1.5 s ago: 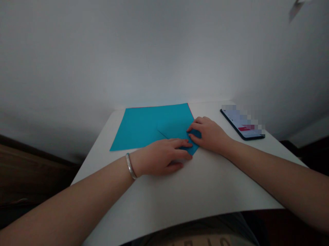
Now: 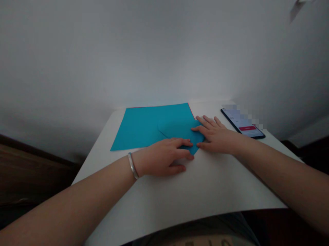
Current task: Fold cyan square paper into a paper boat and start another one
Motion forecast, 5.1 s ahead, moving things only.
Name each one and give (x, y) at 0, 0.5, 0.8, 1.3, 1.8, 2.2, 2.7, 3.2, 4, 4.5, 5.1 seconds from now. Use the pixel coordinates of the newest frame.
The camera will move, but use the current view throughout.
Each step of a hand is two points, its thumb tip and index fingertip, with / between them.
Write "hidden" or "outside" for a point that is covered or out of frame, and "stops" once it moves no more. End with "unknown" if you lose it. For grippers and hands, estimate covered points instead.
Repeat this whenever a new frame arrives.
left hand: (184, 169)/(193, 161) (184, 170)/(192, 161) (184, 169)/(191, 161) (184, 169)/(192, 162) (184, 170)/(192, 162) (184, 170)/(192, 163) (184, 170)/(192, 162) (189, 169)/(183, 138) (174, 139)/(160, 121) (175, 139)/(166, 120) (171, 132)/(173, 112)
right hand: (196, 145)/(192, 130) (204, 139)/(200, 129) (194, 144)/(197, 126) (199, 140)/(200, 114) (208, 131)/(204, 114) (212, 127)/(203, 114) (196, 131)/(192, 116) (190, 143)/(186, 124) (193, 147)/(190, 123) (191, 147)/(184, 128) (192, 143)/(190, 116)

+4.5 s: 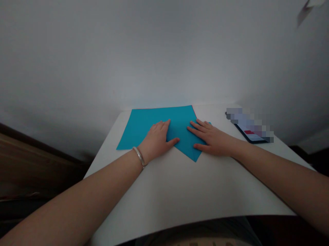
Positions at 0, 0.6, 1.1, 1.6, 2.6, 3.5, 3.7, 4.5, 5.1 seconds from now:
left hand: (178, 139)/(170, 121) (174, 132)/(177, 112) (179, 133)/(159, 104) (178, 131)/(168, 113) (178, 134)/(171, 117) (170, 133)/(177, 129) (169, 137)/(178, 133) (183, 152)/(183, 133) (183, 151)/(184, 133)
right hand: (193, 147)/(187, 128) (194, 142)/(192, 117) (197, 132)/(200, 133) (200, 126)/(201, 122) (208, 126)/(208, 123) (202, 131)/(199, 129) (202, 134)/(199, 132) (191, 150)/(184, 142) (188, 152)/(183, 141)

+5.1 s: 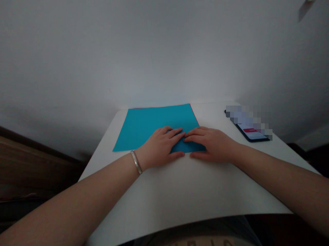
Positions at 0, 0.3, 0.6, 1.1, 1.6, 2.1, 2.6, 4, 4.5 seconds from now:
folded cyan paper: (186, 139) (185, 139) (186, 139) (188, 139) (189, 142) (188, 145) (188, 145) (190, 146) (191, 145)
left hand: (185, 153)/(185, 134) (187, 158)/(184, 134) (184, 153)/(184, 134) (177, 144)/(177, 142) (179, 144)/(172, 145) (175, 142)/(168, 146) (175, 141)/(168, 144) (175, 143)/(167, 147) (171, 143)/(168, 134)
right hand: (191, 154)/(184, 142) (192, 153)/(185, 142) (191, 150)/(186, 142) (201, 140)/(195, 140) (203, 139)/(199, 139) (204, 141)/(206, 141) (212, 144)/(215, 144) (191, 143)/(192, 139) (191, 143)/(191, 135)

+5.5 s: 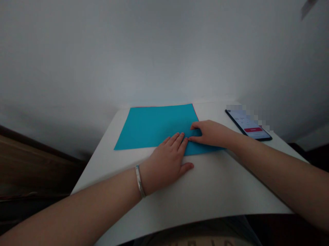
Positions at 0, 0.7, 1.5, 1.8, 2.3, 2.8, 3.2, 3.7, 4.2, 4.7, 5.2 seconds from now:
left hand: (194, 165)/(188, 139) (194, 166)/(192, 141) (194, 166)/(191, 142) (196, 166)/(195, 142) (195, 165)/(194, 143) (191, 166)/(181, 145) (187, 162)/(170, 153) (180, 152)/(168, 150) (182, 147)/(177, 127) (192, 162)/(196, 145) (192, 162)/(193, 143)
right hand: (190, 138)/(190, 131) (194, 140)/(195, 129) (195, 139)/(196, 130) (195, 141)/(196, 129) (199, 141)/(201, 132) (200, 140)/(205, 134) (200, 138)/(205, 133) (200, 138)/(205, 133) (200, 140)/(204, 137) (200, 140)/(205, 137) (202, 139)/(208, 135)

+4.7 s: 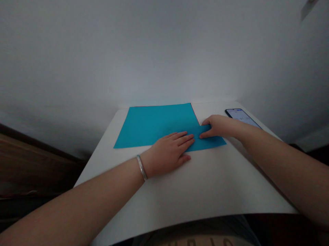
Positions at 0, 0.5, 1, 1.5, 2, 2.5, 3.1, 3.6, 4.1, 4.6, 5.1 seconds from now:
folded cyan paper: (189, 136) (189, 135) (186, 134) (187, 135) (187, 135) (187, 137) (191, 137) (195, 132) (188, 123) (196, 122) (194, 112)
left hand: (191, 157)/(196, 141) (191, 157)/(193, 140) (189, 157)/(180, 144) (181, 153)/(169, 150) (172, 149)/(162, 154) (174, 140)/(164, 138) (178, 139)/(173, 127) (179, 130)/(177, 127) (178, 126)/(171, 120) (179, 127)/(175, 118) (168, 114)/(177, 114)
right hand: (199, 137)/(204, 134) (201, 136)/(207, 132) (207, 134)/(216, 133) (211, 134)/(216, 132) (213, 133)/(216, 132) (215, 136)/(217, 133) (209, 134)/(213, 132) (212, 110)/(208, 121) (203, 117)/(197, 121) (198, 120)/(195, 116) (209, 121)/(208, 121)

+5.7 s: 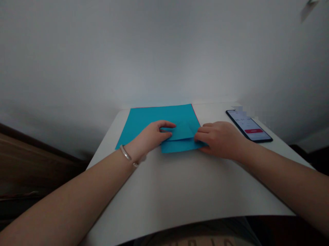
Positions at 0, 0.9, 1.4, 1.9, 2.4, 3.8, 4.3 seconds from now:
left hand: (172, 134)/(176, 128) (185, 156)/(184, 145) (180, 145)/(175, 147) (178, 141)/(173, 140) (174, 144)/(171, 139) (173, 140)/(167, 132) (183, 150)/(188, 142)
right hand: (200, 145)/(199, 142) (195, 149)/(188, 144) (197, 143)/(197, 144) (197, 140)/(197, 137) (196, 140)/(196, 135) (197, 140)/(196, 134) (193, 137)/(194, 132)

